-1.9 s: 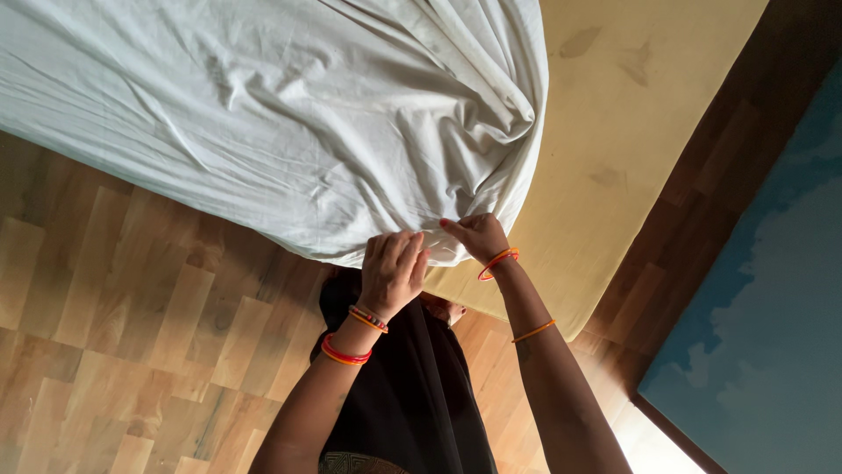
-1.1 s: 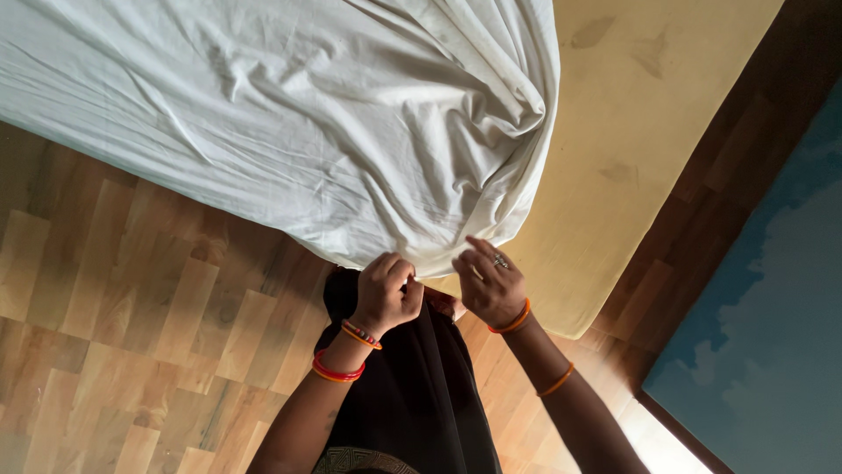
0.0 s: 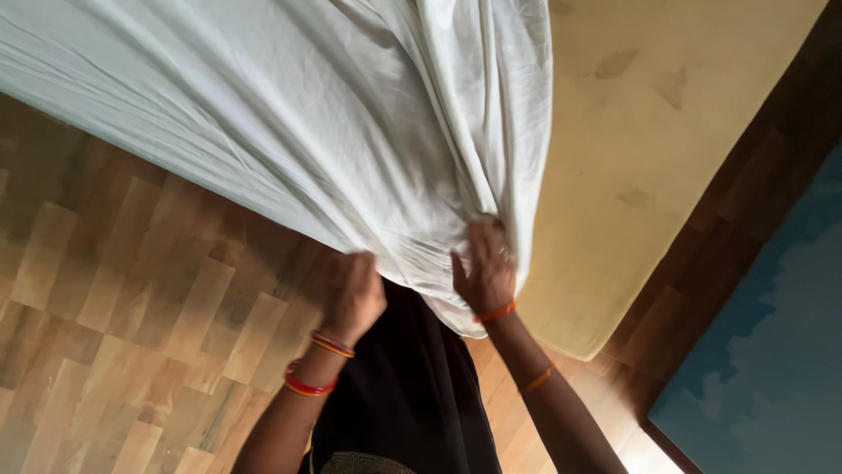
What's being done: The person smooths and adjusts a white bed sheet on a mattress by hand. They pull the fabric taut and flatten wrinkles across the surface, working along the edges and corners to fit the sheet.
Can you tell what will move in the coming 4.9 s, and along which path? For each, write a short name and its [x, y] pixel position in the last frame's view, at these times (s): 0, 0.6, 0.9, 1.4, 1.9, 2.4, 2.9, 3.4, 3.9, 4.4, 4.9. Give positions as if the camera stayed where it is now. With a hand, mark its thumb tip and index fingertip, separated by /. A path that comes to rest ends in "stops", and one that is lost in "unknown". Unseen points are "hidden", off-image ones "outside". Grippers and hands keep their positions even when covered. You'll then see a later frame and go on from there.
white bed sheet: [349, 125] [346, 118] [346, 120] [344, 119] [346, 115] [355, 126] [357, 127] [330, 111] [291, 69] [238, 24] [265, 20]
left hand: [373, 271]/[374, 256] [328, 241]/[322, 247] [329, 234]/[323, 236] [328, 260]/[327, 259] [437, 298]/[433, 289] [443, 300]/[434, 301] [449, 328]/[440, 304] [346, 218]/[307, 184] [260, 120]/[218, 80] [213, 46]/[154, 8] [215, 42]/[160, 7]
right hand: [456, 254]/[469, 229] [493, 202]/[492, 194] [498, 207]/[496, 198] [498, 214]/[495, 201] [482, 221]/[493, 191] [509, 211]/[501, 194] [517, 232]/[522, 213] [435, 224]/[457, 189] [439, 228]/[463, 192] [438, 230]/[460, 195] [440, 240]/[462, 207]

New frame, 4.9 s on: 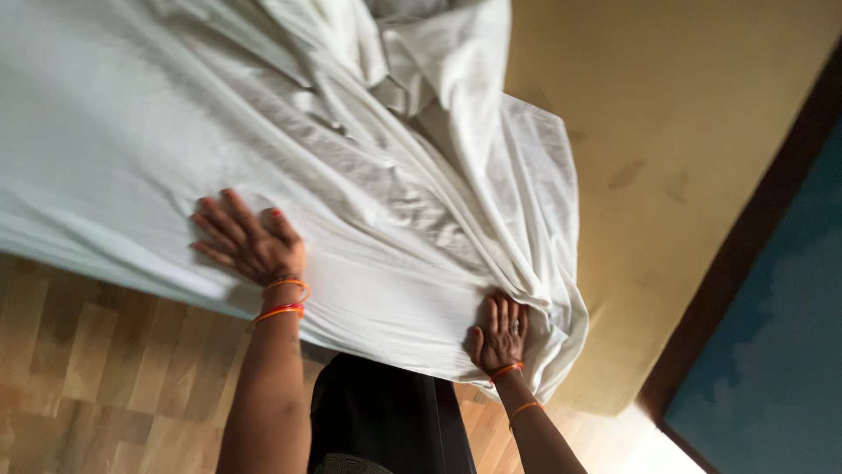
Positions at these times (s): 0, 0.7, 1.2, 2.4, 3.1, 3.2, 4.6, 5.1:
white bed sheet: [309, 171] [366, 211] [361, 217] [316, 220] [311, 223] [309, 225] [304, 221] [291, 200]
left hand: [273, 209]/[224, 190] [305, 227]/[250, 217] [362, 250]/[307, 232] [372, 296]/[349, 261] [254, 329]/[258, 322] [254, 331]/[255, 323] [250, 321]/[238, 294] [344, 277]/[324, 224]
right hand: [478, 331]/[495, 298] [477, 331]/[493, 298] [479, 327]/[494, 293] [423, 306]/[452, 282] stops

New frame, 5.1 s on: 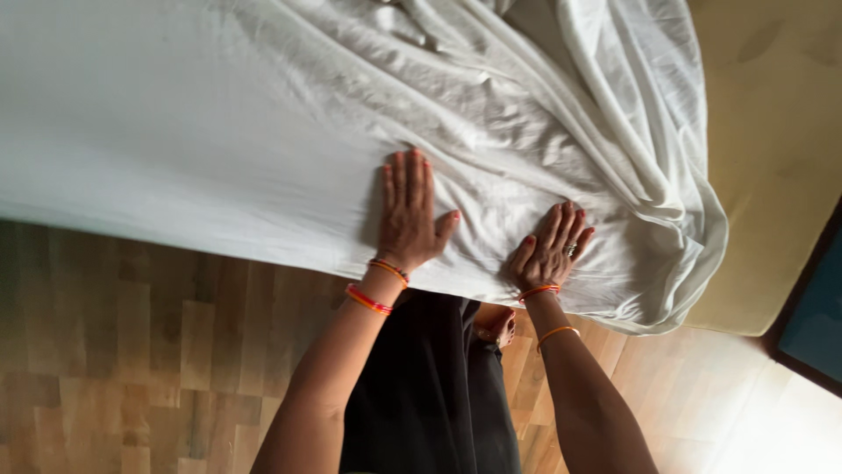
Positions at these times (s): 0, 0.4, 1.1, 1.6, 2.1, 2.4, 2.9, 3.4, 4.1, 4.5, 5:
white bed sheet: [382, 138] [395, 130] [439, 138] [441, 139] [441, 144] [454, 148] [475, 169] [487, 171] [501, 143] [485, 136] [447, 124]
left hand: [454, 209]/[422, 157] [525, 205]/[501, 157] [524, 207]/[499, 156] [519, 207]/[500, 157] [522, 204]/[502, 155] [527, 203]/[506, 155] [530, 206]/[506, 157] [607, 241]/[589, 194] [599, 242]/[583, 196] stops
right hand: [532, 237]/[561, 205] [529, 239]/[561, 206] [540, 201]/[555, 166] [560, 157]/[593, 119] [520, 263]/[540, 227] [604, 245]/[643, 218] [607, 248]/[641, 220] [608, 247]/[641, 218] [598, 250]/[632, 221] [596, 250]/[633, 220] [591, 250]/[628, 221]

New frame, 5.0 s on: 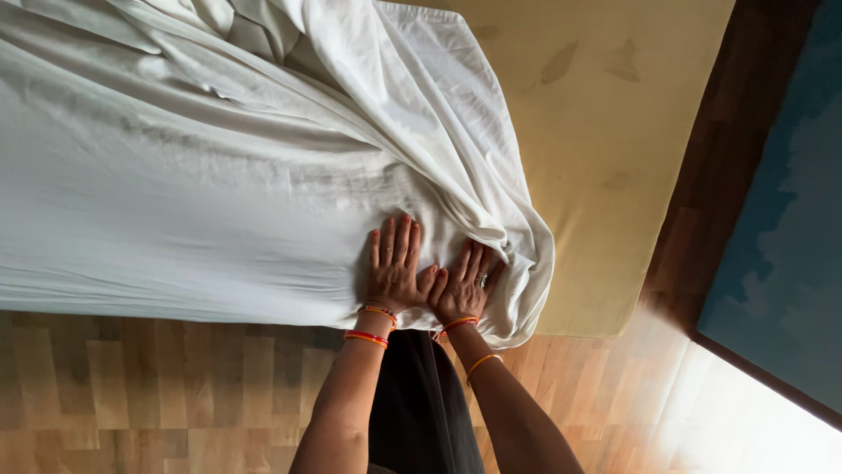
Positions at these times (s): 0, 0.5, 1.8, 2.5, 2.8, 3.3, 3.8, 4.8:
white bed sheet: [270, 165] [257, 178] [339, 237] [320, 233] [327, 230] [332, 230] [321, 231] [387, 220]
right hand: [440, 273]/[473, 242] [441, 271]/[475, 242] [519, 266]/[520, 261] [471, 264]/[483, 257] [538, 249]/[537, 257] [520, 245]/[538, 228] [475, 226]/[513, 208] [538, 252]/[556, 242]

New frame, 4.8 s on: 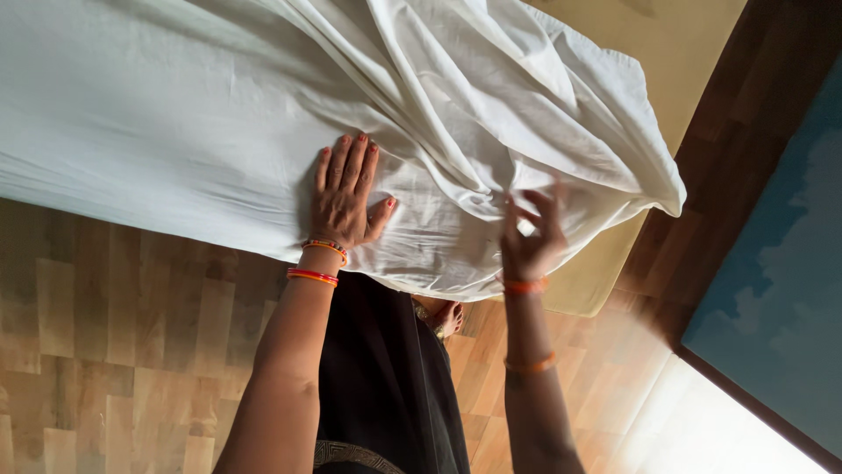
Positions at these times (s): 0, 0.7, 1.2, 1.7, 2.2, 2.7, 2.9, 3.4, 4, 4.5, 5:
white bed sheet: [342, 132] [350, 129] [349, 125] [355, 130] [366, 145] [367, 149] [367, 151] [365, 145] [360, 133] [345, 119] [353, 116]
left hand: [391, 197]/[370, 145] [387, 198]/[369, 145] [388, 198]/[371, 146] [388, 195]/[371, 145] [389, 195]/[372, 144] [393, 196]/[373, 145] [391, 196]/[372, 145] [391, 195]/[371, 145] [390, 195]/[370, 144] [495, 286]/[502, 241] [466, 177]/[412, 136]
right hand: [511, 195]/[532, 184] [638, 97]/[640, 99] [551, 273]/[554, 267] [505, 238]/[535, 226] [564, 253]/[565, 250] [527, 322]/[527, 328] [557, 326]/[555, 328] [399, 279]/[417, 239] [509, 228]/[541, 197] stops

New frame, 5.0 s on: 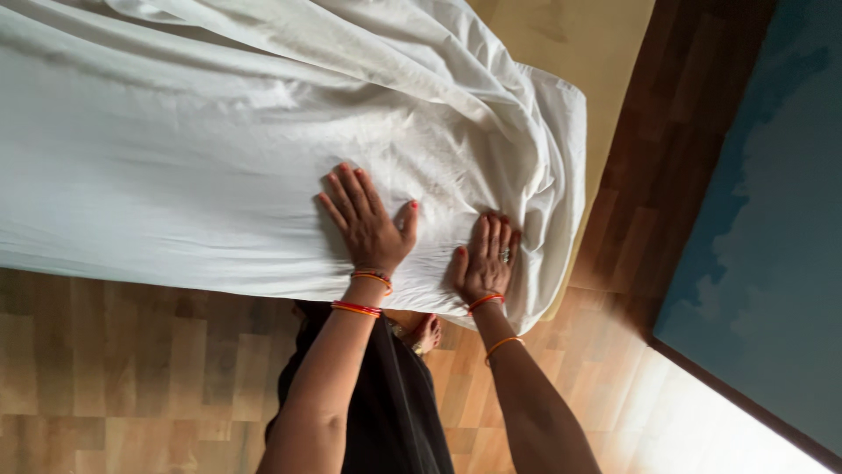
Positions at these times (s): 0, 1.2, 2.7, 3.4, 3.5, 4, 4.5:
white bed sheet: [300, 151] [284, 136] [352, 186] [356, 191] stops
left hand: [412, 201]/[356, 166] [411, 197]/[355, 164] [405, 197]/[354, 169] [369, 238]/[323, 210] [338, 221]/[282, 205] [446, 222]/[395, 200] [446, 221]/[397, 199]
right hand: [464, 247]/[489, 214] [460, 250]/[488, 215] [468, 244]/[487, 213] [483, 241]/[485, 213] [482, 241]/[486, 213] [482, 243]/[485, 215] [583, 201]/[601, 183]

